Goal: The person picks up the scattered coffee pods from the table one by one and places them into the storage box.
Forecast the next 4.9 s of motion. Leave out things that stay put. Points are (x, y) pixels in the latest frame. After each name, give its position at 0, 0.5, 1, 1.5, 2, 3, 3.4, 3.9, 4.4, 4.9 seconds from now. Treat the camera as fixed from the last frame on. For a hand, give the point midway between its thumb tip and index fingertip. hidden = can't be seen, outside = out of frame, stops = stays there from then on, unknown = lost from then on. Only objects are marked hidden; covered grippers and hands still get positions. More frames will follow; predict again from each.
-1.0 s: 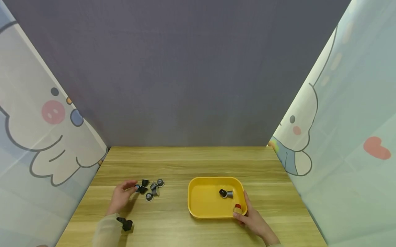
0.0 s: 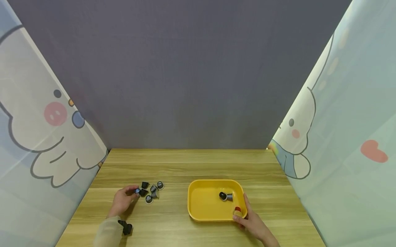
blue coffee pod: (137, 191) (136, 191) (137, 186) (140, 180) (147, 175) (176, 175) (188, 178) (207, 184) (220, 191) (229, 196)
left hand: (133, 196) (132, 195) (132, 189) (136, 181) (144, 177) (174, 177) (188, 180) (208, 188) (222, 195) (231, 201)

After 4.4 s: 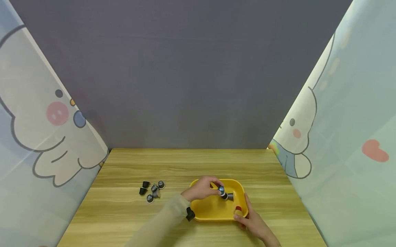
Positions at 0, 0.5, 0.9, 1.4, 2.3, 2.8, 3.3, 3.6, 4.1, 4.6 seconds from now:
blue coffee pod: (222, 191) (230, 196) (228, 198) (226, 206) stops
left hand: (224, 195) (232, 200) (231, 203) (231, 208) (222, 190) (201, 181) (177, 179) (162, 180) (150, 184) (145, 188)

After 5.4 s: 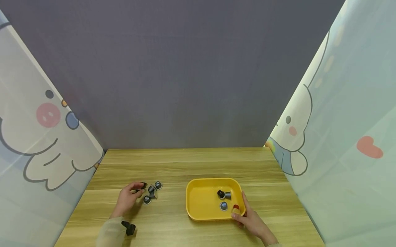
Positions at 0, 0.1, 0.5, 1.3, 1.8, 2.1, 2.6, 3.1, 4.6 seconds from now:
black coffee pod: (136, 191) (136, 191) (137, 194) (137, 194) (135, 192) (136, 191) (137, 187) (144, 183) (173, 179)
left hand: (139, 191) (139, 192) (138, 197) (136, 198) (134, 196) (135, 195) (136, 189) (144, 185) (174, 182)

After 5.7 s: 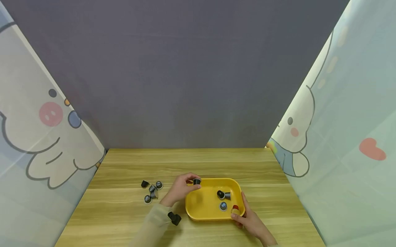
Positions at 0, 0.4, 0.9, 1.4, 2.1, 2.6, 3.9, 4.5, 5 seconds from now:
black coffee pod: (197, 182) (203, 183) (208, 183) (211, 182) (215, 183) (218, 187) (218, 195) stops
left hand: (200, 186) (207, 188) (212, 188) (215, 188) (219, 190) (222, 194) (224, 195) (208, 184) (187, 179)

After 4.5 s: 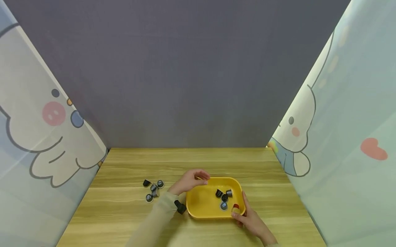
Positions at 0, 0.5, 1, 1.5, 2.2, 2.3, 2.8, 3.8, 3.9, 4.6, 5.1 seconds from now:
left hand: (208, 183) (188, 178) (164, 178) (146, 180) (141, 185) (140, 184) (144, 182) (142, 187) (142, 187) (140, 180) (142, 178)

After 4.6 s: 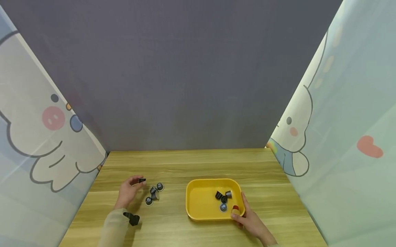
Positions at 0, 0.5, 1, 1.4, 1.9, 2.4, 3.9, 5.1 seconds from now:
black coffee pod: (142, 180) (143, 178) (148, 176) (152, 175) (158, 176) (166, 178) (209, 179) (221, 189)
left hand: (140, 183) (141, 180) (146, 178) (150, 177) (157, 180) (166, 181) (212, 183) (225, 194)

